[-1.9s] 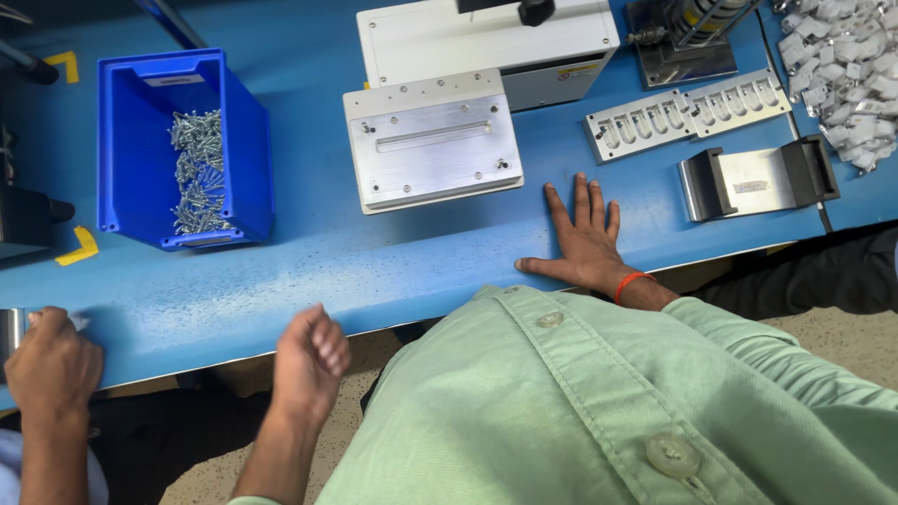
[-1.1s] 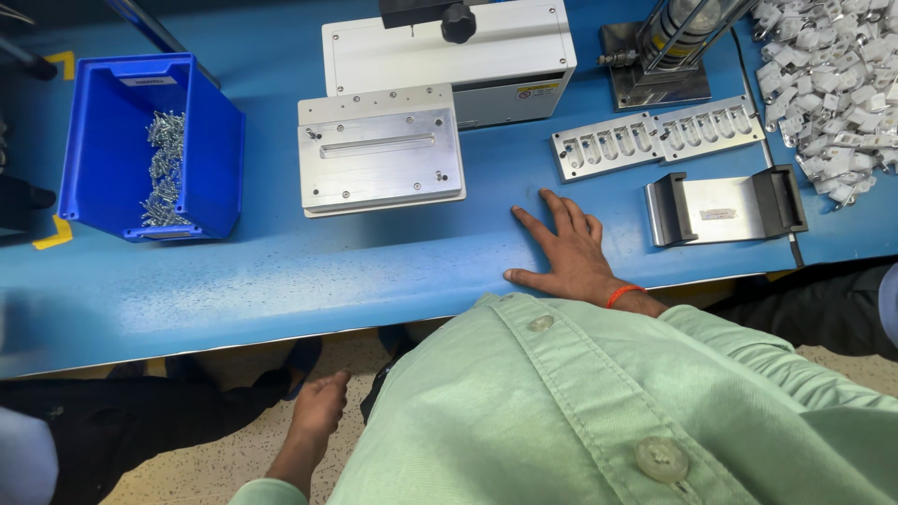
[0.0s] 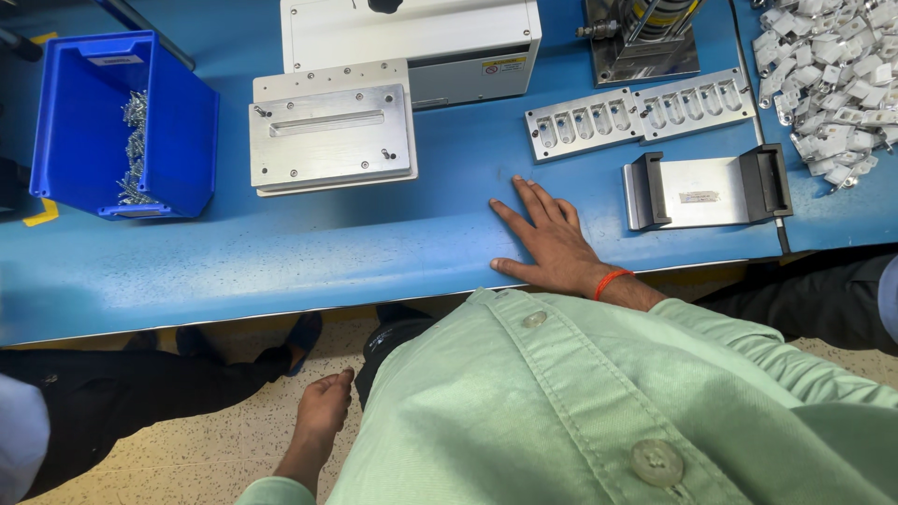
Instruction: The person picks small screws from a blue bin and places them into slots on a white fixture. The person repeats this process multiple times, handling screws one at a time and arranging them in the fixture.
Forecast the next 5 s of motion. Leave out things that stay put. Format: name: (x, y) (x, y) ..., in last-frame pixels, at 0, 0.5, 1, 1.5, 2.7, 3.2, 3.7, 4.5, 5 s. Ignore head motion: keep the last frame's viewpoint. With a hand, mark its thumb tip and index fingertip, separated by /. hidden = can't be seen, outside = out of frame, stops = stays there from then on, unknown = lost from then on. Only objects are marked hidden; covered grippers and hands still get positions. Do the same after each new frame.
metal five-slot tray with white parts: hidden hidden hidden hidden (675, 183) (682, 188) (333, 146) (237, 164) (264, 163)
left hand: (349, 372)/(357, 391) (344, 375)/(352, 394) (319, 358)/(318, 383) (293, 364)/(290, 385) (285, 374)/(285, 395) (288, 390)/(289, 414) (285, 394)/(289, 416) (277, 395)/(279, 420) (295, 421)/(302, 445)
right hand: (496, 265)/(495, 206) (495, 265)/(495, 206) (480, 262)/(488, 204) (467, 257)/(481, 205) (685, 232)/(691, 142) (704, 232)/(693, 155) (427, 192)/(402, 92) (339, 209)/(326, 108) (341, 201)/(326, 116)

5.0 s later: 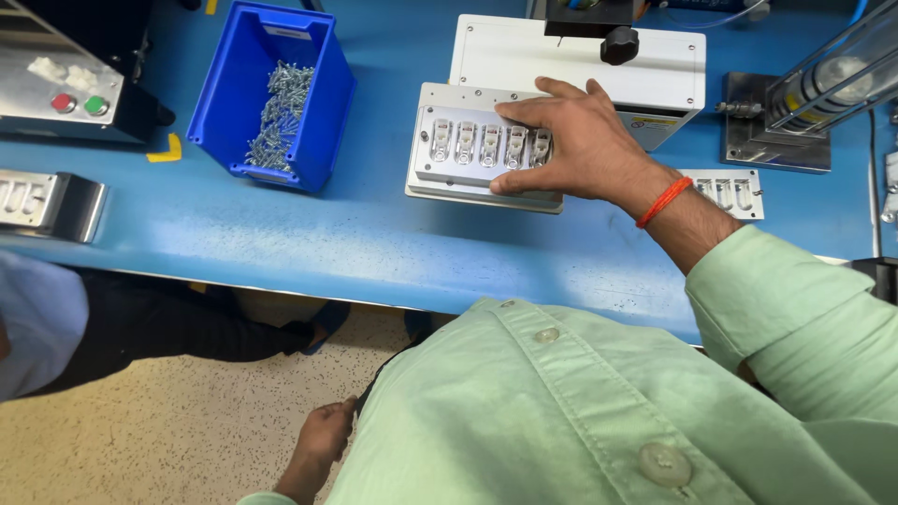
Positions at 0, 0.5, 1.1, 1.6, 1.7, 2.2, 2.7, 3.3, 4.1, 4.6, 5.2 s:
metal five-slot tray with white parts: (490, 144) (487, 126) stops
empty metal five-slot tray: (710, 194) (710, 194) (710, 181) (820, 180) stops
bunch of small silver screws: hidden hidden hidden hidden hidden hidden hidden hidden (375, 282) (388, 252) (419, 239)
left hand: (353, 396)/(357, 421) (358, 409)/(369, 430) (356, 409)/(363, 428) (335, 360)/(342, 380) (344, 358)/(351, 378) (366, 354)/(376, 362) (371, 352)/(387, 362) (357, 337)/(359, 347) (379, 258)/(393, 257) (393, 246)/(413, 245) (427, 237)/(449, 246)

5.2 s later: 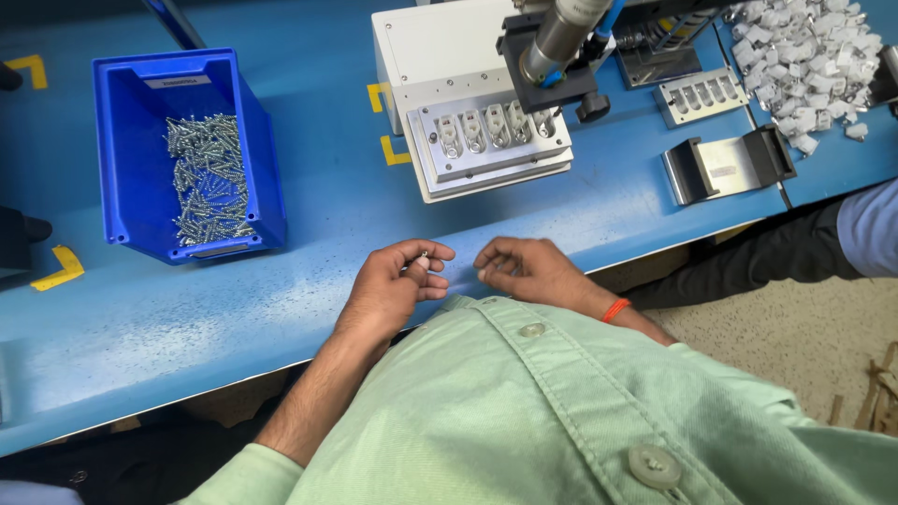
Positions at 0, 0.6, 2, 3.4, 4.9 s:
bunch of small silver screws: (418, 262) (475, 252) (517, 246) (590, 136) hidden
small silver screw: hidden hidden (620, 81) (618, 141) (565, 227)
left hand: (427, 257)/(449, 258) (488, 252)/(489, 235) (529, 251)/(518, 234) (609, 145)/(606, 129) (63, 363)/(58, 383)
right hand: (484, 277)/(482, 267) (495, 247)/(483, 238) (638, 93)/(634, 85) (644, 135)/(637, 123) (589, 224)/(581, 220)

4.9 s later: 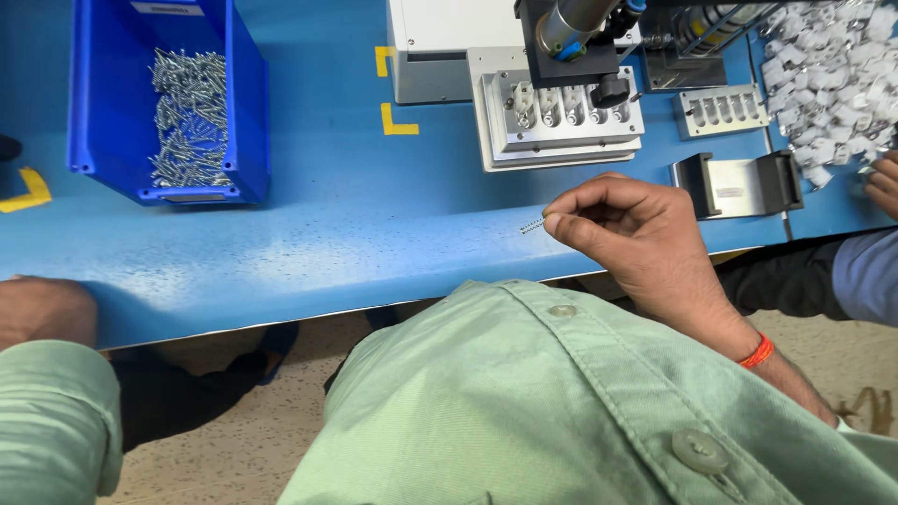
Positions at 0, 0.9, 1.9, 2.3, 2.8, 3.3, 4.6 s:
bunch of small silver screws: hidden (342, 287) (392, 235) (418, 208) (398, 207) (427, 182) (393, 171)
small silver screw: (533, 224) (535, 77) hidden hidden hidden hidden hidden
small silver screw: hidden hidden (470, 170) (484, 88) (461, 123) hidden hidden
small silver screw: hidden hidden hidden hidden hidden (430, 183) (432, 125)
left hand: (10, 290)/(4, 309) (335, 251)/(341, 266) (463, 165)/(476, 181) (422, 169)/(441, 166) (409, 207)/(418, 186) (424, 188)/(438, 174) (390, 185)/(399, 170)
right hand: (558, 225)/(552, 219) (558, 72)/(559, 62) (480, 177)/(475, 155) (492, 93)/(496, 80) (461, 120)/(456, 91) (440, 192)/(430, 171) (441, 123)/(439, 103)

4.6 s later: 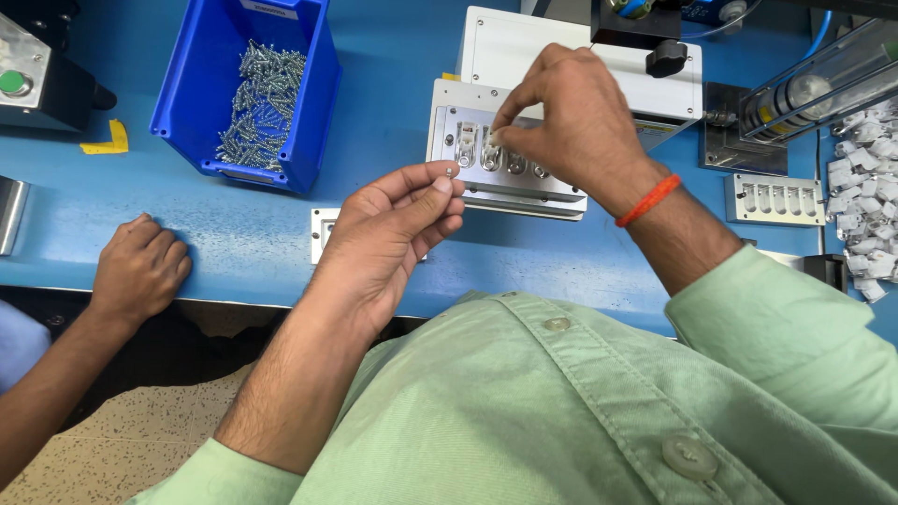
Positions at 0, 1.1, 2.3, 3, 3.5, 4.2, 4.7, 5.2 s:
metal five-slot tray with white parts: (512, 150) (512, 150) (244, 75) outside outside outside hidden hidden
empty metal five-slot tray: (358, 236) (358, 236) (358, 236) (346, 228) (527, 220) (680, 195) stops
left hand: (446, 184)/(456, 173) (396, 194)/(405, 192) (292, 434)/(301, 436) (268, 416)/(278, 419) (315, 381)/(320, 387) (279, 94)/(274, 101) (285, 117)/(280, 93) (239, 69)/(257, 70)
right hand: (500, 141)/(503, 124) (488, 128)/(489, 121) (272, 112)/(283, 44) (363, 267)/(335, 207) (564, 245)/(555, 225) (568, 273)/(596, 230) (558, 277)/(588, 229) (556, 274)/(586, 230)

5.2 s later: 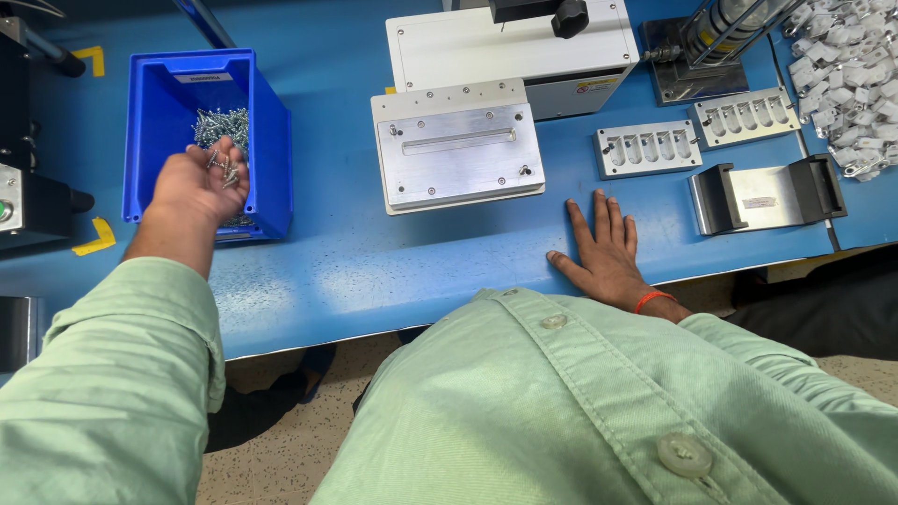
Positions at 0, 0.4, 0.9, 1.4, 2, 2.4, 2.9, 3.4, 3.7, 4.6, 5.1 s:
handful of silver screws: (223, 167) (202, 155) (196, 148) (189, 142) (198, 142) (183, 139) (180, 140) (150, 122) (161, 139) (170, 127) (386, 127)
left hand: (198, 149)/(215, 144) (179, 147)/(196, 124) (166, 144)/(179, 113) (154, 129)/(171, 104) (167, 130)/(175, 104) (161, 131)/(168, 110) (143, 111)/(164, 110) (137, 107)/(147, 108) (125, 119)/(138, 113) (138, 109)/(148, 95) (350, 95)/(374, 87)

